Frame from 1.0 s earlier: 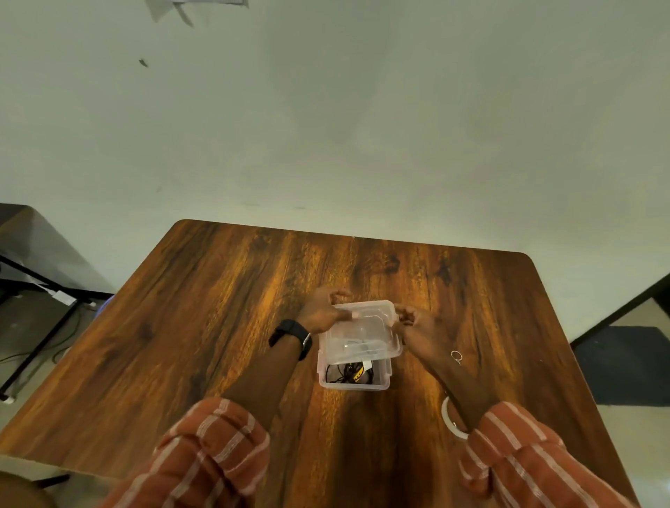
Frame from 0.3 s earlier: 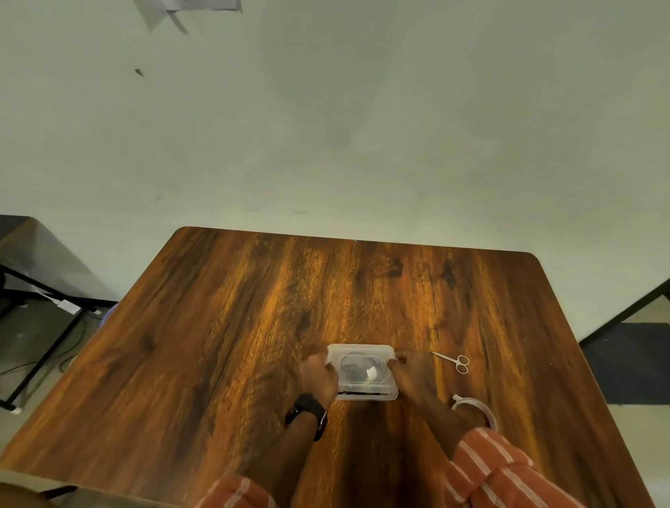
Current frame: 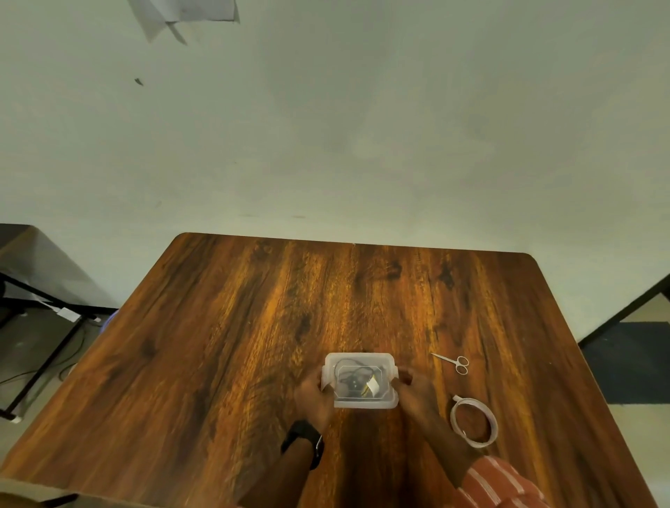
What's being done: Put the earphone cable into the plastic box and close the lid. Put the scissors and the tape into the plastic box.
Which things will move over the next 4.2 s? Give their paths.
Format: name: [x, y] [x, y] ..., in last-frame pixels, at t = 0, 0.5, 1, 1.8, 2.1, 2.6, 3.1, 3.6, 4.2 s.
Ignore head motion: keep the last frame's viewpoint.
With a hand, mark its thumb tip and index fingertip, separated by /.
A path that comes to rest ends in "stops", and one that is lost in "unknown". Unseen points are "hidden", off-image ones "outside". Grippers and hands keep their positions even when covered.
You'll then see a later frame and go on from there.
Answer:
small silver scissors: [454, 362] [454, 362] [454, 362] [457, 369] [460, 364] [355, 369] [343, 383] stops
white tape roll: [474, 422] [474, 422] [474, 422] [474, 422] [474, 422] [474, 422] [474, 422] [436, 387] [374, 383]
left hand: [331, 384]/[335, 375] [333, 386]/[332, 382] [332, 382]/[333, 386] [368, 410]/[368, 405] [396, 419]/[394, 418] [350, 392]/[345, 377] [343, 411]/[341, 384] [330, 390]/[330, 390] [332, 384]/[329, 372]
right hand: [393, 380]/[394, 372] [399, 380]/[396, 385] [397, 385]/[395, 380] [457, 374]/[457, 363] [450, 374]/[457, 364] [359, 367]/[357, 372] [417, 388]/[422, 380] [429, 421]/[422, 390] [369, 394]/[367, 373]

